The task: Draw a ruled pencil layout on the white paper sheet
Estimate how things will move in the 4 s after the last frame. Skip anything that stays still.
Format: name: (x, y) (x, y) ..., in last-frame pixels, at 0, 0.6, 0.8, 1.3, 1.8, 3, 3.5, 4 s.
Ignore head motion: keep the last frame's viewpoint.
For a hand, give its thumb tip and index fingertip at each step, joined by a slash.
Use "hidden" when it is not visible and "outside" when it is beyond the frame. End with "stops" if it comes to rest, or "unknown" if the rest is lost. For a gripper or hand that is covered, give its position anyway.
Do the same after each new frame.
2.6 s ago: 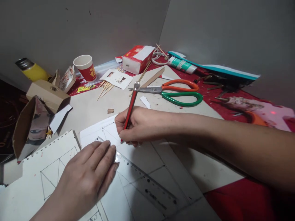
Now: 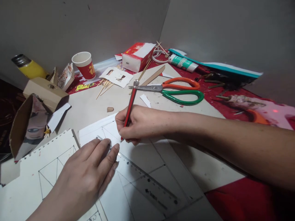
red and black pencil: (130, 108) (143, 87) (147, 86) (135, 75) (165, 182) hidden hidden outside
clear plastic ruler: (136, 172) (133, 177) (133, 177) (132, 177) (130, 168) hidden (143, 162) (180, 178)
left hand: (114, 161)/(118, 147) (113, 175)/(119, 166) (114, 173)/(120, 162) (121, 180)/(122, 161) (119, 176)/(109, 169) unknown
right hand: (124, 138)/(124, 135) (111, 103)/(115, 109) (114, 97)/(114, 100) (106, 87)/(104, 94) (160, 183)/(142, 171) unknown

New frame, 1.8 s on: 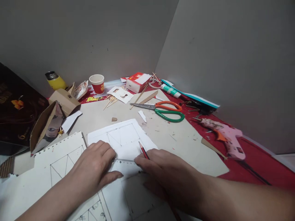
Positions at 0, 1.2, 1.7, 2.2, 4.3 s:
red and black pencil: (156, 178) hidden hidden (213, 171) (190, 148)
clear plastic ruler: (129, 166) hidden (141, 152) (164, 168) (175, 160)

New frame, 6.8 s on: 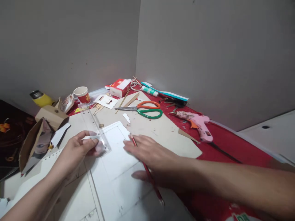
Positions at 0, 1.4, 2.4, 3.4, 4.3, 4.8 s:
red and black pencil: (147, 169) (149, 179) (146, 174) (147, 175) (147, 175) (152, 188)
clear plastic ruler: (94, 129) (105, 117) (114, 120) (114, 124) (115, 124) (114, 126)
left hand: (103, 138)/(97, 136) (109, 122)/(103, 116) (116, 129)/(111, 119) (116, 142)/(117, 129) (116, 144)/(118, 126) (117, 143)/(116, 127)
right hand: (132, 172)/(123, 147) (143, 195)/(128, 169) (143, 195)/(128, 169) (145, 192)/(130, 169) (144, 192)/(128, 170) (143, 196)/(129, 170)

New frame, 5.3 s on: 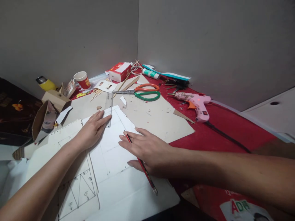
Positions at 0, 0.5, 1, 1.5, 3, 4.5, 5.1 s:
red and black pencil: (140, 162) (139, 167) (144, 143) (139, 90) (135, 130) stops
clear plastic ruler: (108, 110) (110, 110) (109, 112) (109, 111) (114, 105) stops
scissors with orange and green handles: (136, 92) (136, 92) (136, 92) (137, 86) (144, 84) stops
left hand: (107, 123)/(110, 116) (108, 125)/(111, 116) (104, 129)/(108, 119) (105, 128)/(109, 118) (109, 121)/(114, 112) stops
right hand: (129, 163)/(119, 145) (127, 167)/(117, 148) (129, 137)/(123, 125) (136, 87)/(133, 89) (129, 125)/(121, 124) stops

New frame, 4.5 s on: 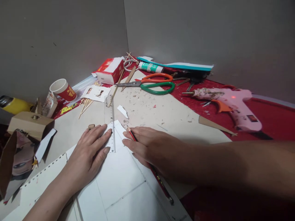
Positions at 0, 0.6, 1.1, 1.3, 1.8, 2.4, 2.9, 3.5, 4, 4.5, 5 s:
red and black pencil: (149, 165) (150, 165) (149, 164) (150, 164) (150, 164) (149, 162) (157, 165) (145, 114) (142, 118) (129, 113) (132, 109)
right hand: (138, 152)/(126, 149) (138, 154)/(128, 151) (137, 152)/(128, 152) (137, 152)/(128, 152) (138, 153)/(129, 152) (138, 151)/(127, 150) (135, 153)/(122, 147) (122, 125)/(121, 127) (118, 127)/(119, 129) (113, 133)/(117, 131) (113, 123)/(121, 127)

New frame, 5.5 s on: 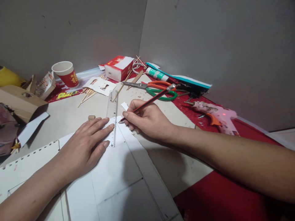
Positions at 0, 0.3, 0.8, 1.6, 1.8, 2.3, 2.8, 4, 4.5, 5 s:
red and black pencil: (147, 104) (139, 112) (135, 118) (135, 115) (136, 114) (136, 110) (138, 107) (141, 103) stops
right hand: (122, 115)/(128, 117) (116, 129)/(125, 130) (116, 141)/(125, 139) (112, 138)/(124, 136) (112, 135)/(124, 135) (113, 130)/(124, 128) (114, 125)/(124, 124) (118, 115)/(125, 117) stops

